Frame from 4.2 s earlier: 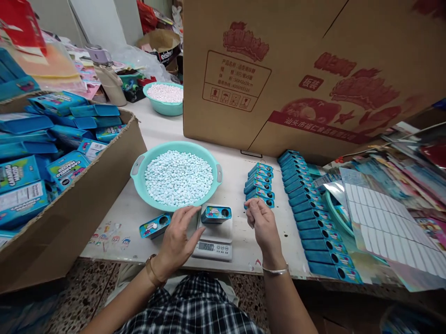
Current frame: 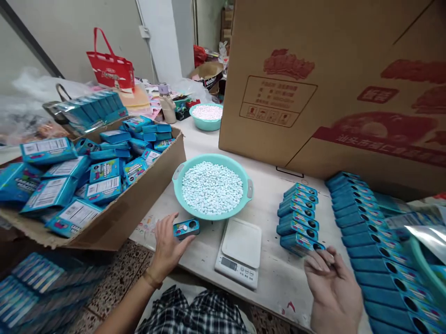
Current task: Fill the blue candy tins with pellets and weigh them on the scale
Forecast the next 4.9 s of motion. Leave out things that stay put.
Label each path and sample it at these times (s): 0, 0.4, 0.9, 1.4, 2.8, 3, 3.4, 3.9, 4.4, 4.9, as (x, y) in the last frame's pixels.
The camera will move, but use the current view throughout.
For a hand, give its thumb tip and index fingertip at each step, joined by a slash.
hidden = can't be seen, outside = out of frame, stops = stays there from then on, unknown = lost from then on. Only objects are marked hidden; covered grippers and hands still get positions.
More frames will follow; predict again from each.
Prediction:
blue candy tin: (186, 228) (220, 236) (243, 234) stops
left hand: (192, 232)/(182, 214) (223, 242)/(222, 230) (212, 233)/(199, 205) (198, 240)/(195, 222) (196, 244)/(196, 232) (196, 256)/(197, 246) (221, 253)/(226, 237) (206, 245)/(207, 230) (186, 250)/(186, 237) (195, 250)/(196, 237)
right hand: (329, 255)/(335, 252) (299, 232)/(301, 233) (314, 242)/(314, 243) (304, 232)/(304, 230) (316, 248)/(313, 245) (315, 274)/(312, 275) (249, 259)/(248, 237) (265, 223)/(258, 210) (218, 194)/(225, 197) (251, 216)/(244, 214)

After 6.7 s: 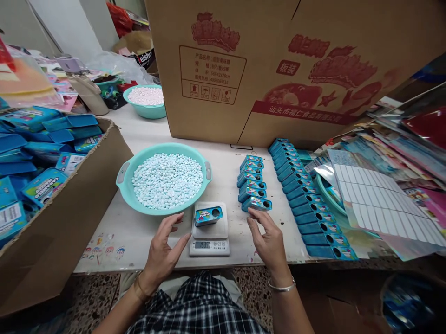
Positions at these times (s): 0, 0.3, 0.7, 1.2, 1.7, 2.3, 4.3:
blue candy tin: (208, 215) (208, 215) (208, 215) (208, 215) (208, 215) (208, 215) (256, 211)
left hand: (187, 234)/(183, 215) (191, 233)/(188, 215) (169, 243)/(164, 228) (166, 244)/(163, 230) (167, 245)/(163, 231) (175, 242)/(172, 227) (265, 218)/(240, 184)
right hand: (249, 220)/(247, 210) (227, 200)/(222, 192) (186, 188)/(187, 186) (217, 206)/(213, 208) (280, 212)/(277, 211) (263, 211)/(259, 211) (280, 184)/(266, 177)

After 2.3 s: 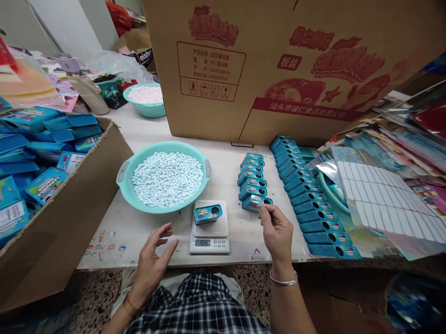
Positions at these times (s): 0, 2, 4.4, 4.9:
blue candy tin: (257, 203) (255, 199) (277, 170) (277, 172)
blue candy tin: (208, 213) (255, 209) (278, 177) (278, 179)
short row of blue candy tins: (252, 176) (253, 174) (271, 154) hidden
left hand: (175, 240)/(171, 225) (266, 216)/(240, 182) unknown
right hand: (263, 209)/(258, 209) (281, 182)/(267, 175) (267, 169)/(281, 182) (274, 179)/(284, 185)

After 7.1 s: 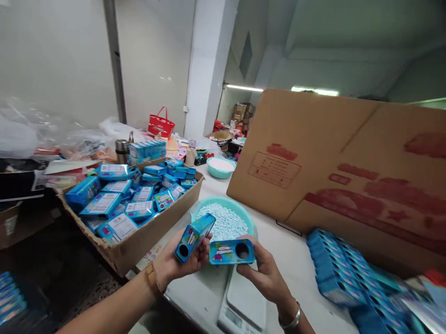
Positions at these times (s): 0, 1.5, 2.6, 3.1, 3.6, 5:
blue candy tin: (194, 238) (186, 222) (215, 218) (223, 217) (219, 210) (219, 213)
blue candy tin: (231, 251) (185, 207) (216, 213) (222, 212) (219, 204) (220, 207)
left hand: (201, 229)/(208, 231) (192, 212)/(183, 204) (215, 221)/(216, 210) (223, 222)/(222, 208) (220, 217)/(219, 202) (221, 218)/(221, 203)
right hand: (238, 262)/(237, 244) (207, 223)/(203, 220) (228, 213)/(227, 209) (231, 203)/(228, 205) unknown

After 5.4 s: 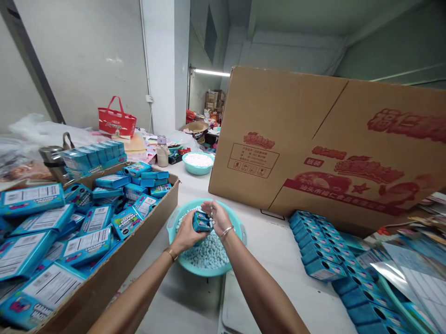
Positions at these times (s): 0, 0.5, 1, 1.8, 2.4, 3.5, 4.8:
blue candy tin: (202, 226) (192, 243) (206, 222) (204, 225) (198, 226) (250, 308) (176, 296)
blue candy tin: (202, 218) (200, 234) (204, 214) (204, 216) (199, 216) (252, 290) (248, 293)
left hand: (207, 232)/(202, 212) (198, 242)/(200, 227) (209, 226)/(204, 208) (205, 229)/(204, 212) (207, 233)/(198, 212) (257, 326)/(256, 290) (179, 308)/(176, 279)
right hand: (211, 200)/(204, 204) (216, 220)/(216, 219) (212, 203)/(212, 205) (208, 207)/(208, 208) (218, 207)/(218, 207) (282, 249)/(284, 248) (204, 222)/(206, 222)

